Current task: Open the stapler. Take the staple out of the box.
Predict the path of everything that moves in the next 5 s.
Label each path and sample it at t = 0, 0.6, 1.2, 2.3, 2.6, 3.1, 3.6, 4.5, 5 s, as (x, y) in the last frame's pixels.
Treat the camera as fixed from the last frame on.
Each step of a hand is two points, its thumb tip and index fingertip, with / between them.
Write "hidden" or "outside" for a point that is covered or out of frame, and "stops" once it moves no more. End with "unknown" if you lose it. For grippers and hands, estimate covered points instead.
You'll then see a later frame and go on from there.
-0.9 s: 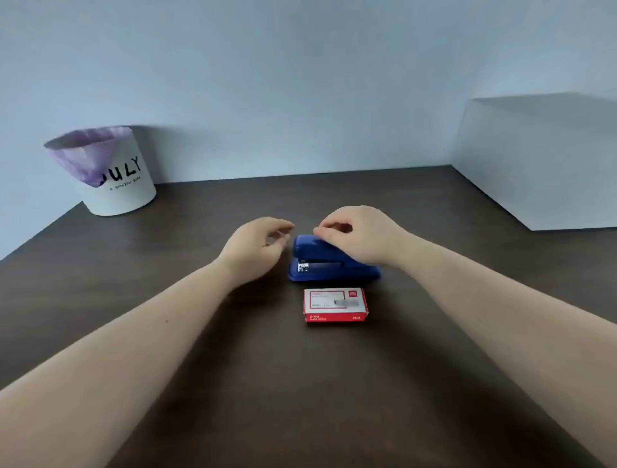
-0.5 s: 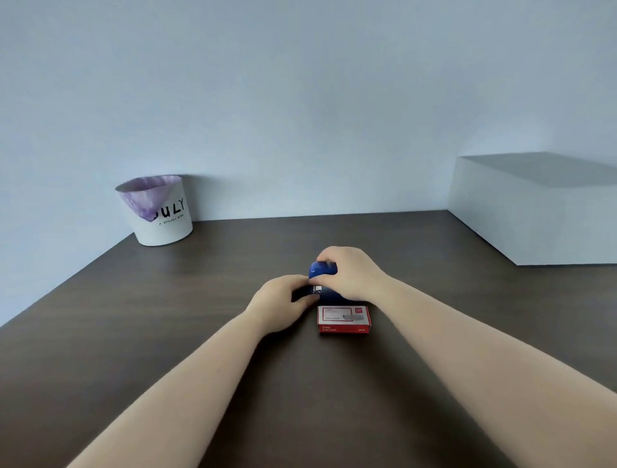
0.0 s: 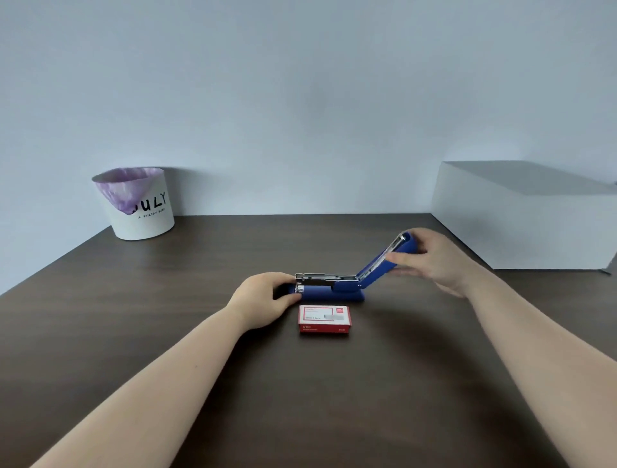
red and white staple box: (325, 318) (325, 318) (327, 312) (326, 291) (315, 281) (320, 296) (314, 294) (317, 296) (315, 302)
silver strip of staples: hidden hidden hidden hidden (348, 281) (355, 303) (372, 269) hidden hidden
left hand: (297, 293)/(298, 280) (295, 296)/(297, 281) (328, 323)/(320, 299) (324, 304)/(319, 280) (312, 288)/(308, 267) (320, 306)/(316, 281) (310, 304)/(306, 281) (310, 306)/(305, 284) (313, 317)/(305, 293)
right hand: (388, 261)/(390, 250) (387, 297)/(387, 283) (355, 277)/(350, 281) (349, 292)/(346, 282) (358, 289)/(354, 283) (348, 312)/(341, 298) (372, 271)/(371, 270) (349, 298)/(345, 299) (347, 300)/(331, 302)

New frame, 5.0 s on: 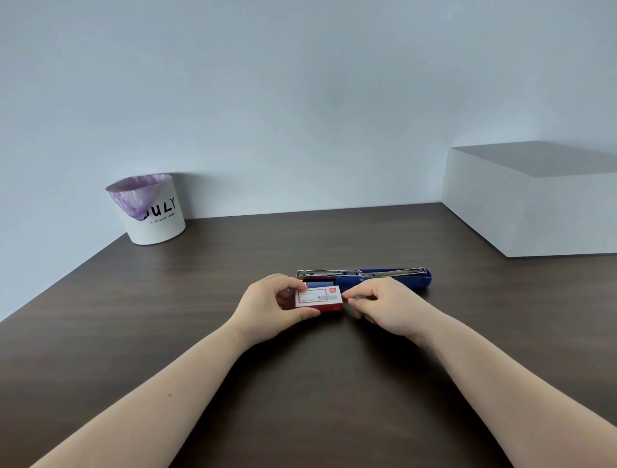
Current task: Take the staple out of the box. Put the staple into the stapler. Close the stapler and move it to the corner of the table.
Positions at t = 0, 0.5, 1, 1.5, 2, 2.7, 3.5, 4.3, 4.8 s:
blue stapler: (354, 279) (354, 279) (354, 279) (354, 279) (354, 279) (344, 283) (336, 286) (350, 278) (330, 278)
silver strip of staples: hidden hidden (339, 264) (337, 269) (335, 271) (338, 272) (309, 272) hidden hidden
left hand: (316, 312)/(309, 289) (320, 323)/(311, 298) (283, 266)/(292, 274) (274, 269)/(281, 268) (284, 278)/(291, 273) (289, 284)/(297, 274) stops
right hand: (351, 295)/(334, 297) (367, 287)/(362, 284) (334, 265)/(328, 258) (334, 271)/(325, 268) (335, 271)/(326, 269) (350, 269)/(348, 277) (321, 270)/(320, 278) (374, 264)/(373, 240) (311, 282)/(310, 264)

